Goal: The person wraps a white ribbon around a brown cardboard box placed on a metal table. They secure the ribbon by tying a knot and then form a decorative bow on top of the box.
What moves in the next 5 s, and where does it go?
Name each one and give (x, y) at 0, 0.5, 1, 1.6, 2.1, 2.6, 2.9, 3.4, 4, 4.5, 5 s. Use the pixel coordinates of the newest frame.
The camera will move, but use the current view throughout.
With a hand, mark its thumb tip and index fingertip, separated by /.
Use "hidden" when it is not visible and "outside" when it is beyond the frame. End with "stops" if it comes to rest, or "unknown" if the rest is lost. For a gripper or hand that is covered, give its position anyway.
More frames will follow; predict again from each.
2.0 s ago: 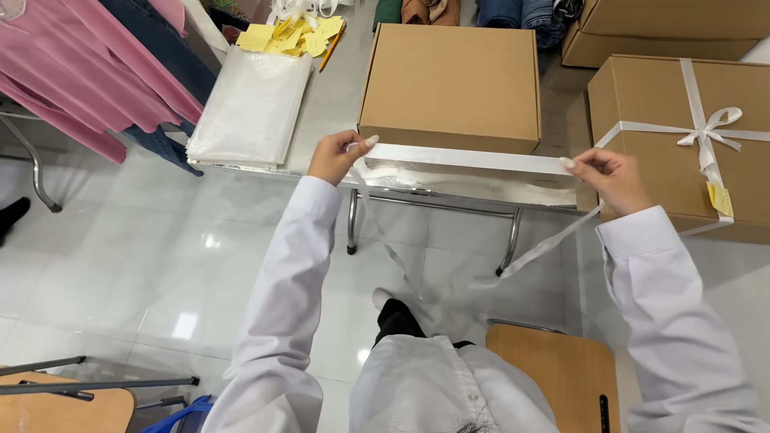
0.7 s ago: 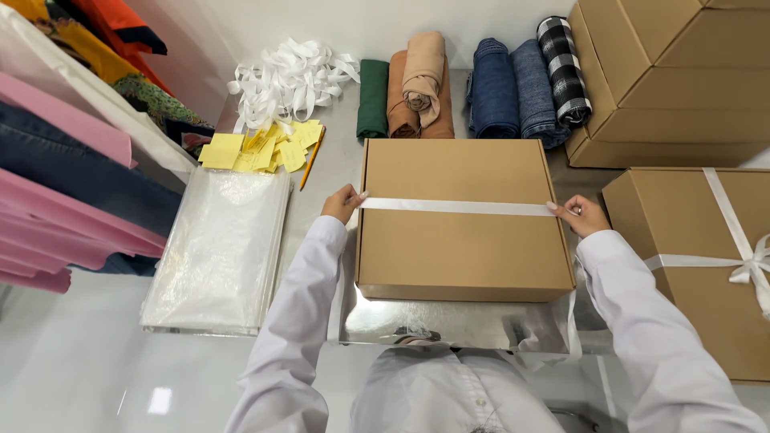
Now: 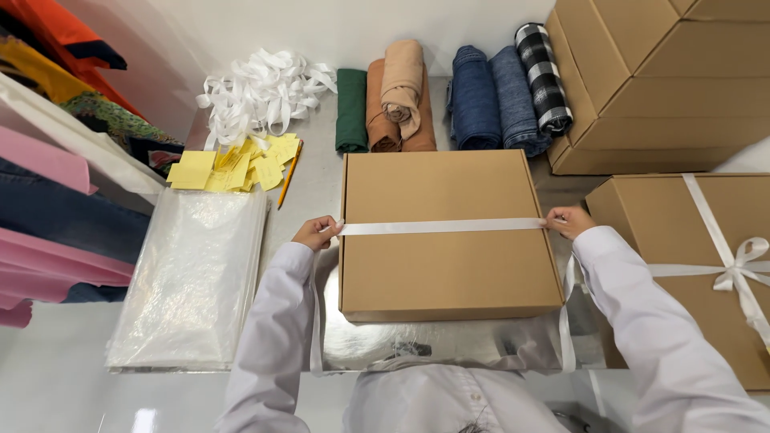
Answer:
brown cardboard box: (446, 233) (446, 233) (446, 233) (446, 233) (440, 238) (451, 232) (462, 192) (456, 152) (466, 151) (447, 136) (464, 144)
white ribbon: (443, 226) (439, 229) (437, 226) (438, 229) (438, 228) (440, 199) (544, 263) (525, 227) (490, 220) (487, 185) (457, 199)
left hand: (344, 223)/(338, 232) (336, 227)/(334, 236) (331, 224)/(329, 235) (333, 231)/(332, 246) (335, 237)/(334, 246) (332, 226)/(338, 234) (325, 200)/(335, 203) (337, 198)/(339, 195) (356, 194)/(361, 193) (354, 183)/(359, 182) (422, 187)/(425, 186)
right hand: (541, 219)/(547, 224) (535, 228)/(539, 230) (531, 243)/(530, 238) (536, 240)/(536, 241) (539, 242)/(537, 242) (540, 232)/(536, 228) (549, 200)/(546, 197) (529, 194)/(524, 192) (496, 192)/(493, 186) (493, 177)/(488, 176) (461, 190)/(465, 185)

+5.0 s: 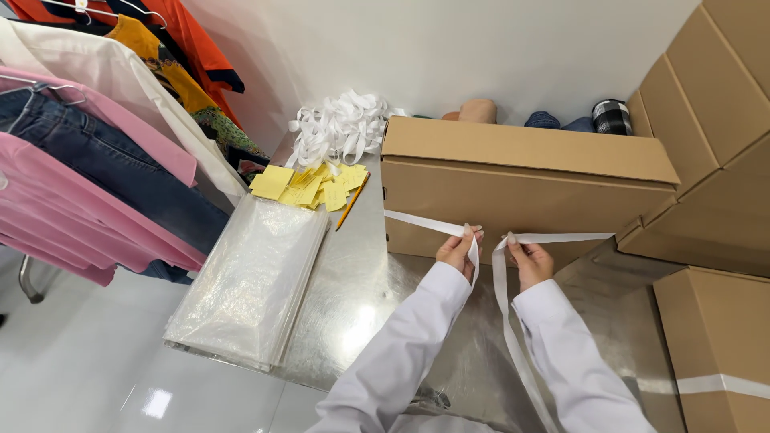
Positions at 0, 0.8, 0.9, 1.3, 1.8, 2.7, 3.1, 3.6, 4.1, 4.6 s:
white ribbon: (503, 243) (490, 245) (491, 245) (492, 239) (493, 235) (484, 235) (482, 235) (487, 228) stops
left hand: (472, 226)/(474, 226) (493, 241)/(487, 236) (494, 240)/(486, 237) (491, 241)/(482, 237) (503, 230)/(499, 231) (488, 237)/(486, 233) (492, 233)/(487, 231) (487, 224)/(480, 225) (490, 221)/(481, 224) (486, 217)/(476, 221)
right hand: (508, 236)/(512, 232) (496, 235)/(505, 234) (492, 238)/(505, 234) (497, 237)/(504, 227) (498, 235)/(502, 234) (491, 231)/(492, 227) (487, 242)/(486, 243) (542, 266)/(532, 277) (523, 255)/(528, 236) (486, 223)/(487, 231)

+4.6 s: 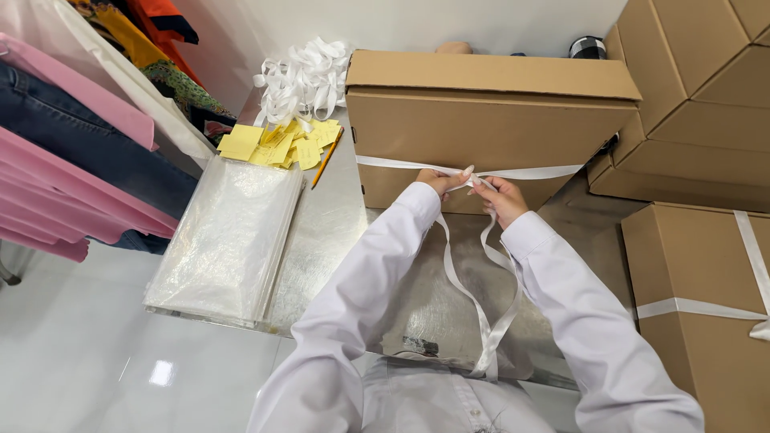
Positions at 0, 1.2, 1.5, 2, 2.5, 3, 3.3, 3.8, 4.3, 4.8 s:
white ribbon: (473, 179) (469, 181) (467, 183) (477, 175) (479, 177) (489, 171) (499, 164) (491, 175) stops
left hand: (471, 173)/(462, 178) (409, 189)/(403, 188) (369, 192)/(359, 189) (462, 175)/(463, 183) (467, 185)/(463, 191) (494, 173)/(491, 170) (505, 170)/(504, 166) (515, 138)/(514, 135) (541, 85)/(521, 94) (528, 62)/(509, 65)
right hand: (472, 179)/(473, 187) (479, 176)/(484, 182) (480, 178)/(485, 181) (486, 171)/(491, 175) (487, 170)/(492, 176) (492, 175)/(490, 178) (487, 179)/(484, 174) (480, 189)/(479, 187) (473, 200)/(468, 200) (480, 205)/(482, 202)

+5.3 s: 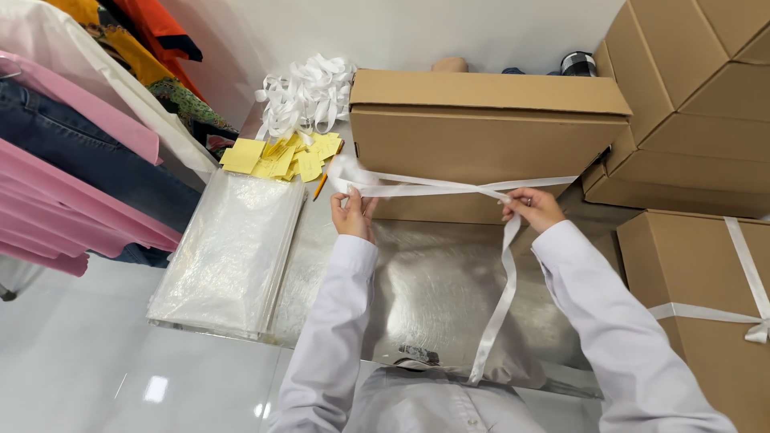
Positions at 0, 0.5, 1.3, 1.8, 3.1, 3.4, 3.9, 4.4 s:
white ribbon: (481, 189) (484, 190) (480, 184) (485, 184) (482, 194) (493, 190) (498, 192) (502, 190)
left hand: (352, 191)/(348, 195) (345, 194)/(344, 198) (345, 219)/(342, 225) (466, 192)/(463, 188) (461, 197)/(462, 200) (460, 200)/(462, 206) (448, 237)/(447, 246) (439, 283)/(444, 295)
right hand: (505, 203)/(503, 197) (502, 198)/(503, 193) (494, 184)/(500, 187) (497, 183)/(502, 186) (492, 195)/(496, 198) (502, 192)/(505, 194) stops

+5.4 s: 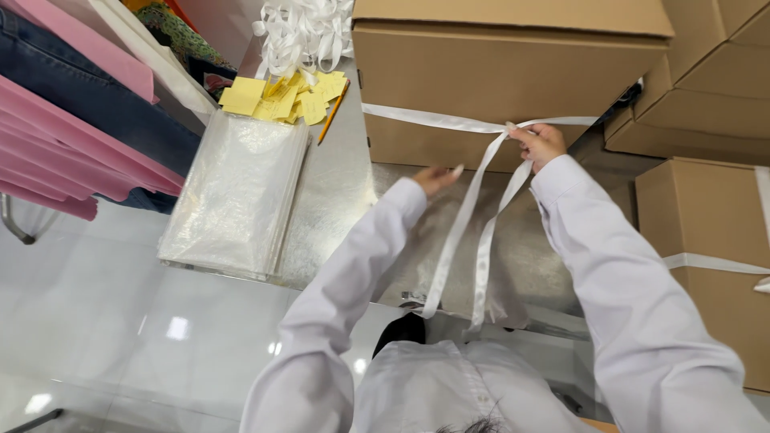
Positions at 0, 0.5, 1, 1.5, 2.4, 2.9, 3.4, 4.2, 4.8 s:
brown cardboard box: (498, 77) (498, 77) (498, 77) (498, 77) (498, 77) (498, 77) (498, 77) (498, 77) (515, 75)
white ribbon: (502, 130) (498, 125) (499, 127) (485, 125) (480, 135) (479, 134) (485, 134) (491, 130) (499, 124)
left hand: (463, 171)/(450, 169) (493, 132)/(488, 133) (487, 137)/(485, 137) (474, 129)/(470, 128) (459, 143)/(458, 150) (471, 136)/(471, 137) (483, 131)/(485, 130) (508, 114)/(495, 116) outside
right hand: (504, 129)/(513, 131) (502, 122)/(509, 126) (505, 122)/(511, 127) (498, 122)/(504, 127) (491, 134)/(493, 140) (475, 143)/(473, 149) (481, 138)/(478, 146) (489, 135)/(487, 143) (486, 151)/(483, 146)

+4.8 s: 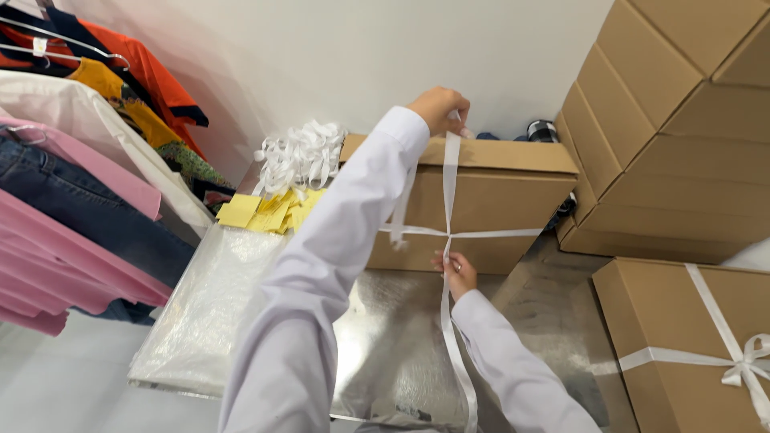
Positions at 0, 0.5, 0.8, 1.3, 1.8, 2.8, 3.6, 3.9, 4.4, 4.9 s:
brown cardboard box: (454, 200) (454, 200) (455, 205) (458, 209) (458, 206) (459, 206) (456, 203) (448, 186) (423, 236) (413, 306)
white ribbon: (449, 235) (451, 233) (452, 235) (452, 238) (452, 237) (451, 238) (450, 238) (448, 220) (408, 233) (393, 295)
left hand: (467, 134)/(458, 123) (465, 144)/(459, 139) (473, 148)/(461, 143) (473, 149)/(462, 138) (470, 151)/(455, 133) (461, 157)/(456, 157) (474, 199)/(460, 146) (454, 175)/(425, 125) (345, 211)/(322, 188) (321, 291)/(298, 239)
right hand: (444, 256)/(441, 252) (448, 257)/(456, 253) (450, 252)/(450, 248) (451, 255)/(449, 252) (450, 254)/(452, 250) (451, 254)/(453, 249) (450, 262)/(455, 258) (463, 266)/(464, 261) (510, 273)/(512, 265) (516, 296)/(510, 297)

